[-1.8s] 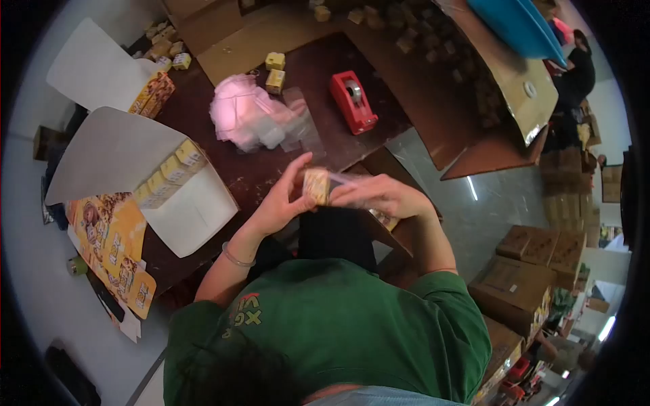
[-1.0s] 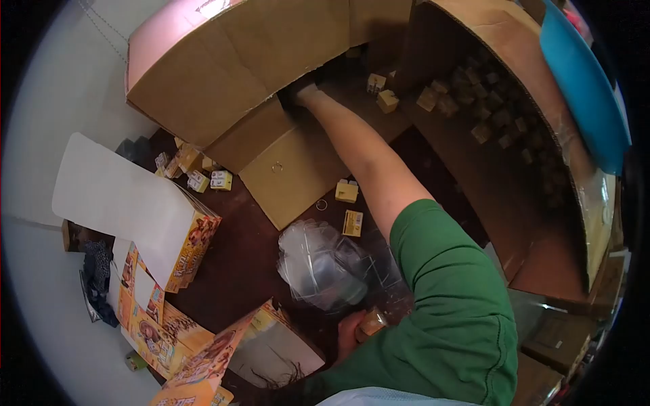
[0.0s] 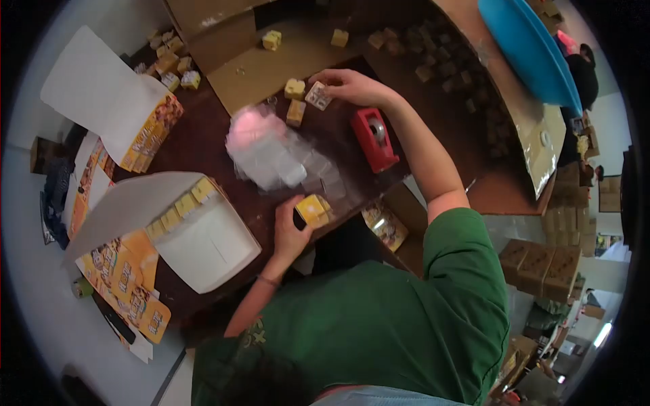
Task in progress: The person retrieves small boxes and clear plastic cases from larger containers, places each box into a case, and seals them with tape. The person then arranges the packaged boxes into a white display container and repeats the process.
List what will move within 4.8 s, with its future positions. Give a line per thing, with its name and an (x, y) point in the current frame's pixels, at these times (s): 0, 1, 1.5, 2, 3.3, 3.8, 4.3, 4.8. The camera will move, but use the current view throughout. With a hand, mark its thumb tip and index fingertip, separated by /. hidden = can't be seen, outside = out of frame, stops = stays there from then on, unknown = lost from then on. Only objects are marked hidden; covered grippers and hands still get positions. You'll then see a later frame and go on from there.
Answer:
small yellow and white cube: (319, 95) (338, 188) (347, 197) (349, 203) (311, 217) (314, 220) (314, 224) (316, 225)
right hand: (324, 92)/(312, 84) (343, 199)/(337, 171) (345, 208)/(356, 176) (346, 211)/(349, 181) (315, 208)/(310, 200) (328, 242)/(323, 232) (313, 216)/(309, 207) (318, 216)/(319, 210)

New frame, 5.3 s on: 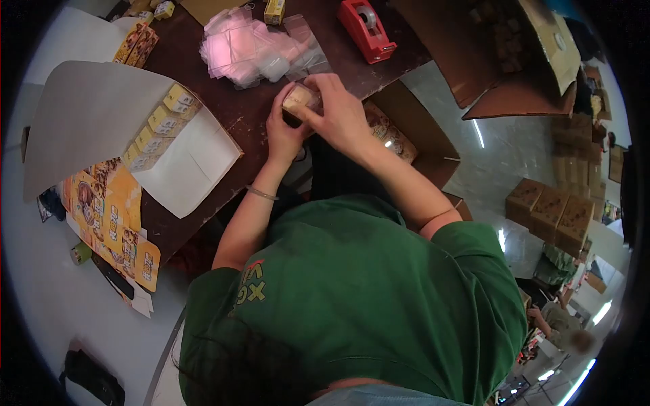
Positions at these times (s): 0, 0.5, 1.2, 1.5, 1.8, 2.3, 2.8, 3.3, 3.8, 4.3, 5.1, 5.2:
clear plastic case: (302, 100) (338, 86) (355, 67) (355, 68) (349, 70) (353, 82) (354, 67) (355, 64) (354, 62) (262, 118) (149, 172) (151, 173)
small yellow printed box: hidden hidden hidden hidden hidden (379, 83) (368, 60) (368, 57) (364, 57) (238, 129) hidden hidden
small yellow and white cube: (299, 99) (339, 85) (357, 66) (356, 66) (350, 67) (345, 77) hidden hidden hidden (272, 109) (145, 172) (147, 173)
left hand: (311, 114)/(292, 84) (350, 93)/(343, 61) (378, 66)/(374, 54) (377, 68)/(375, 53) (369, 63)/(370, 50) (346, 51)/(359, 49) (381, 62)/(378, 48) (381, 55)/(378, 49) (374, 55)/(374, 48) (252, 150)/(259, 145) (219, 181)/(211, 176) (216, 181)/(211, 175)
right hand: (298, 109)/(309, 84) (362, 94)/(351, 66) (386, 39)/(387, 38) (393, 59)/(386, 61) (392, 79)/(384, 82) (371, 84)/(375, 77) (390, 41)/(386, 41) (393, 64)/(389, 68) (373, 74)/(385, 66) (270, 132)/(262, 93) (164, 169)/(149, 167) (207, 84)/(203, 73)

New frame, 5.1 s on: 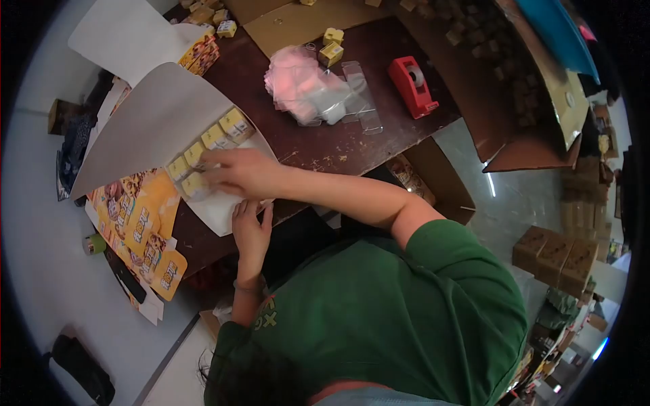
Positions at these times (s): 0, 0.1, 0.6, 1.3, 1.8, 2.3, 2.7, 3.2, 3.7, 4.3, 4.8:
clear plastic case: (361, 97) (361, 97) (378, 81) (374, 190) (363, 216) (362, 220) (365, 217) (398, 157) (371, 159) (414, 145) (378, 173)
small yellow printed box: hidden hidden hidden hidden hidden hidden hidden hidden hidden (433, 88) (422, 135)
left hand: (268, 206)/(261, 200) (266, 207)/(262, 200) (359, 171)/(353, 150) (366, 188)/(376, 174) (354, 210)/(364, 197) (359, 230)/(360, 203) (367, 219)/(352, 179) (376, 164)/(364, 139) (343, 141)/(356, 150) (396, 110)/(404, 114) (350, 134)/(376, 144)
right hand: (224, 186)/(209, 180) (281, 116)/(280, 105) (383, 80)/(386, 80) (382, 170)/(379, 162) (376, 205)/(374, 197) (361, 209)/(355, 200) (369, 208)/(362, 191) (395, 162)/(403, 127) (472, 48)/(478, 44) (431, 101)/(437, 79) (433, 154)/(420, 114)

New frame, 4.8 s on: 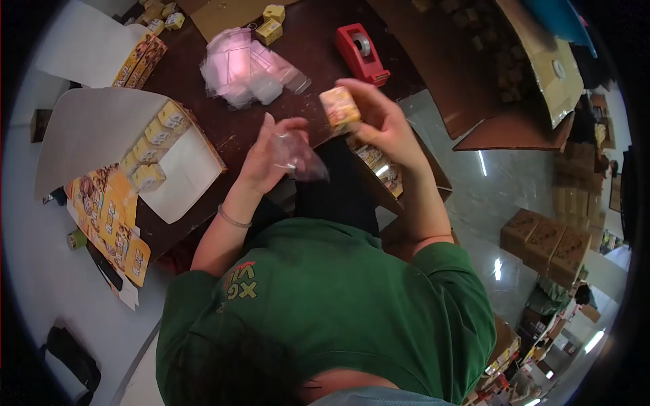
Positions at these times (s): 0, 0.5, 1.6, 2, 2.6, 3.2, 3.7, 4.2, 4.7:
small yellow and white cube: outside outside outside outside (310, 100) (311, 110) (273, 134) (273, 136) (272, 140)
clear plastic case: (296, 155) (264, 153) (272, 128) (274, 135) (272, 126) (272, 134) (274, 137) stops
small yellow printed box: (339, 109) (280, 151) (271, 128) (272, 132) (271, 126) (273, 134) hidden hidden hidden
left hand: (268, 114)/(301, 122) (227, 144)/(237, 126) (279, 138)/(256, 119) (280, 144)/(260, 120) (281, 139)/(258, 117) (282, 148)/(267, 123) (284, 150)/(268, 123) (269, 132)/(276, 114) (268, 135)/(274, 120)
right hand: (351, 130)/(340, 84) (286, 174)/(293, 127) (285, 7)/outside outside (326, 108)/(306, 88) (305, 118)/(314, 92) (283, 130)/(276, 102) (296, 142)/(293, 121) (270, 136)/(268, 126)

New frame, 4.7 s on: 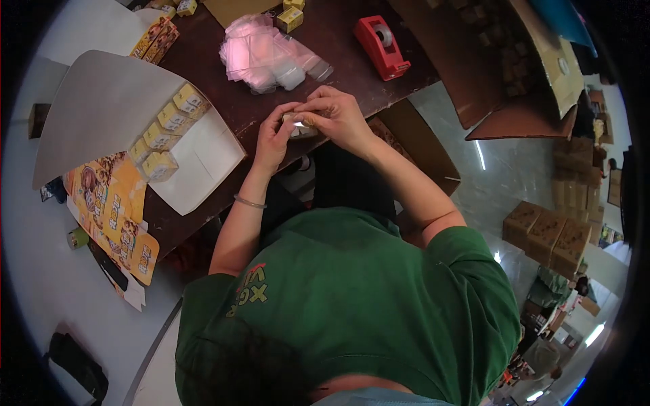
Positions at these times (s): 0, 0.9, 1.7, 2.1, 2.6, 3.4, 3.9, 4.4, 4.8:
small yellow and white cube: (300, 124) (339, 98) (385, 77) (379, 84) (369, 98) hidden hidden (305, 113) (164, 153)
clear plastic case: (301, 125) (335, 100) (377, 80) (372, 87) (375, 96) (378, 79) (372, 75) (293, 115) (168, 154)
small yellow printed box: hidden hidden hidden hidden (391, 91) (382, 76) (375, 72) (275, 117) hidden
left hand: (296, 118)/(300, 105) (342, 108)/(336, 74) (388, 84)/(390, 70) (376, 78)/(380, 70) (345, 77)/(356, 72) (386, 81)/(390, 67) (380, 72)/(381, 65) (275, 139)/(294, 135) (259, 188)/(273, 179)
right hand: (301, 119)/(298, 109) (347, 118)/(336, 87) (401, 76)/(397, 79) (385, 90)/(386, 78) (389, 99)/(406, 71) (401, 77)/(398, 81) (380, 86)/(388, 86) (301, 138)/(300, 97) (193, 155)/(168, 145)

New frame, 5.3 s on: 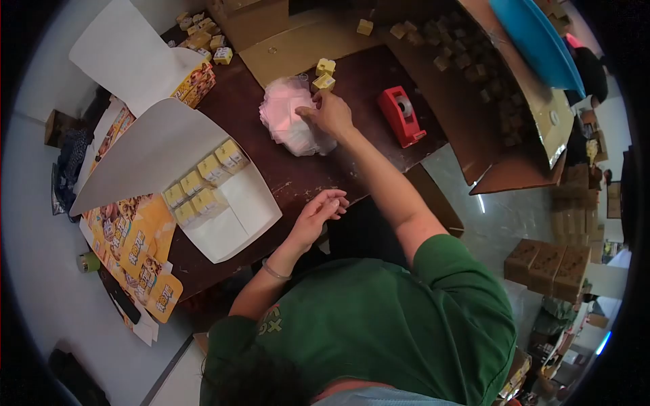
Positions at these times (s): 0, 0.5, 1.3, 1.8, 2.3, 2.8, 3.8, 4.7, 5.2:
clear plastic case: (317, 130) (316, 179) (358, 244) (347, 257) (355, 251) (361, 205) (350, 195) (327, 180) (337, 197)
small yellow printed box: hidden hidden hidden hidden hidden hidden (411, 53) (369, 175) (355, 194)
left hand: (335, 202)/(344, 197) (331, 187)/(329, 152) (351, 233)/(362, 226) (337, 239)/(350, 234) (364, 247)/(352, 214) (356, 190)/(350, 170) (332, 171)/(345, 177) (293, 172)/(306, 160) (297, 191)/(300, 176)
right hand: (298, 111)/(316, 103) (333, 169)/(337, 161) (362, 251)/(357, 246) (349, 251)/(338, 236) (365, 241)/(353, 230) (363, 209)/(369, 184) (409, 55)/(410, 40) (373, 192)/(377, 153) (359, 216)/(362, 179)

